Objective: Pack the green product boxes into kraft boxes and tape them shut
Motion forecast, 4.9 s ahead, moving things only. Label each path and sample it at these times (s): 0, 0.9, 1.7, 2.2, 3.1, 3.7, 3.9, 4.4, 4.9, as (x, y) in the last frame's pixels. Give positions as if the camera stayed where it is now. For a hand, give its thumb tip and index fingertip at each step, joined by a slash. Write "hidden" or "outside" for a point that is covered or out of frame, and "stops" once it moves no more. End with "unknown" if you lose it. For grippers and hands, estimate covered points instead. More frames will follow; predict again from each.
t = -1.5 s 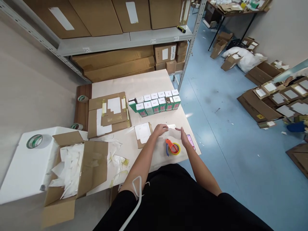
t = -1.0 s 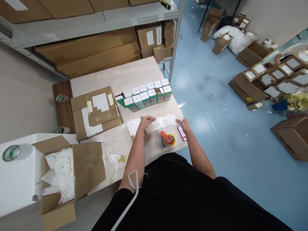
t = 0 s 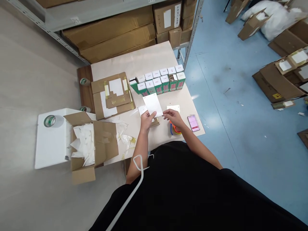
white adhesive label sheet: (153, 105) (156, 114) (146, 126) (106, 172) outside (81, 204) (100, 172) (138, 124) (148, 118)
left hand: (157, 112)/(156, 110) (158, 112)/(159, 112) (138, 128)/(144, 129) (83, 185)/(94, 176) outside (88, 210)/(87, 203) (114, 174)/(104, 169) (136, 134)/(134, 134) (149, 125)/(147, 126)
right hand: (163, 114)/(164, 114) (160, 116)/(161, 117) (152, 126)/(154, 127) (121, 160)/(128, 156) (97, 209)/(100, 205) (82, 211)/(92, 204) (109, 177)/(115, 173) (142, 131)/(145, 129) (154, 123)/(157, 119)

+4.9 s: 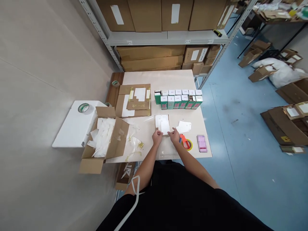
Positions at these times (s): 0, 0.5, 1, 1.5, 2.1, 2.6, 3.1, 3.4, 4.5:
small taped kraft box: (162, 125) (162, 125) (162, 125) (162, 125) (162, 125) (159, 125) (153, 126) (149, 127) (132, 135)
white adhesive label sheet: (164, 126) (163, 126) (162, 125) (162, 124) (162, 123) (157, 124) hidden hidden hidden
left hand: (162, 133)/(161, 133) (162, 133)/(162, 133) (162, 134)/(162, 134) (162, 134)/(161, 134) (165, 134)/(166, 125) (161, 130)/(159, 124) (149, 132)/(147, 127) (148, 134)/(144, 128) (138, 149)/(126, 145)
right hand: (168, 132)/(171, 129) (168, 132)/(171, 132) (169, 133)/(171, 133) (169, 133)/(170, 133) (168, 133)/(170, 133) (164, 136)/(163, 133) unknown

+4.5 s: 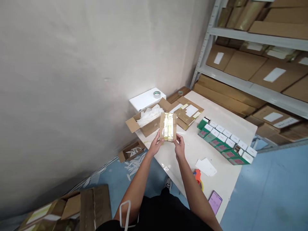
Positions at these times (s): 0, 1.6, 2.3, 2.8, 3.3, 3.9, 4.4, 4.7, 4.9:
small taped kraft box: (168, 127) outside hidden hidden hidden hidden hidden hidden hidden
left hand: (164, 139)/(159, 130) outside outside (46, 197)/(45, 191) (145, 135)/(143, 128) (181, 125)/(182, 119) (188, 134)/(190, 130) (186, 139)/(187, 135) (184, 143)/(186, 139)
right hand: (174, 139)/(175, 134) outside outside (75, 182)/(77, 173) (156, 140)/(157, 135) (189, 133)/(192, 130) (195, 152)/(200, 150) (195, 172)/(196, 173) (192, 173)/(193, 176)

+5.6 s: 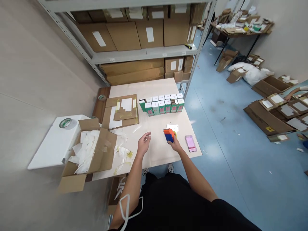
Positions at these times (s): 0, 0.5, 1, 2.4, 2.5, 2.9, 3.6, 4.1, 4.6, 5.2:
orange and blue tape dispenser: (170, 135) (165, 130) (163, 133) (149, 135) (146, 133) (126, 125) (65, 147) (52, 157) (48, 153) (48, 153)
left hand: (150, 136)/(150, 133) (160, 128)/(162, 125) (159, 129)/(160, 130) (120, 129)/(125, 126) (116, 134)/(116, 125) (41, 151)/(9, 143) outside outside (62, 138)/(61, 131) (139, 117)/(139, 112)
right hand: (168, 141)/(170, 133) (163, 139)/(164, 131) (162, 142)/(163, 133) (146, 140)/(149, 139) (142, 137)/(146, 136) (118, 133)/(122, 128) (56, 159)/(58, 154) (43, 163)/(39, 155) (88, 130)/(86, 122) (151, 119)/(151, 113)

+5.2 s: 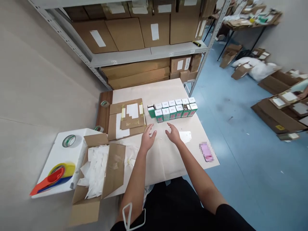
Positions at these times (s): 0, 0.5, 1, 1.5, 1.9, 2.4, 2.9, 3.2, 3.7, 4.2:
green product box with white lid: (159, 116) (159, 115) (159, 119) (157, 130) (151, 144) (153, 151) (159, 154) stops
left hand: (156, 131)/(154, 124) (162, 123)/(158, 114) (160, 127)/(159, 119) (156, 134)/(156, 128) (148, 152)/(150, 144) (152, 157)/(151, 146) (157, 160)/(157, 150) stops
right hand: (167, 130)/(166, 123) (172, 125)/(171, 118) (165, 127)/(160, 119) (163, 135)/(158, 129) (158, 152)/(153, 144) (159, 158)/(155, 148) (164, 162)/(162, 149) stops

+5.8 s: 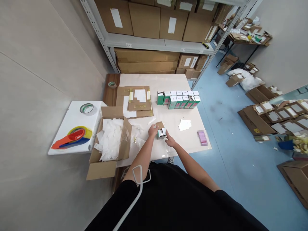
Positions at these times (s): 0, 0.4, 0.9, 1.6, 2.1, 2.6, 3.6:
green product box with white lid: (162, 133) (161, 134) (161, 133) (160, 134) (159, 134) (162, 135) (178, 142)
pale jar with metal lid: hidden hidden (160, 133) (160, 133) (160, 133) (164, 117) (174, 117)
left hand: (157, 125)/(156, 125) (161, 131)/(160, 129) (158, 134)/(159, 129) (162, 139)/(159, 130) (162, 139)/(158, 131) (161, 141)/(157, 129) (182, 115)/(154, 95)
right hand: (165, 141)/(166, 130) (164, 141)/(164, 131) (162, 135)/(164, 133) (164, 133)/(163, 132) (158, 136)/(161, 131) (165, 111)/(166, 104) (173, 130)/(176, 104)

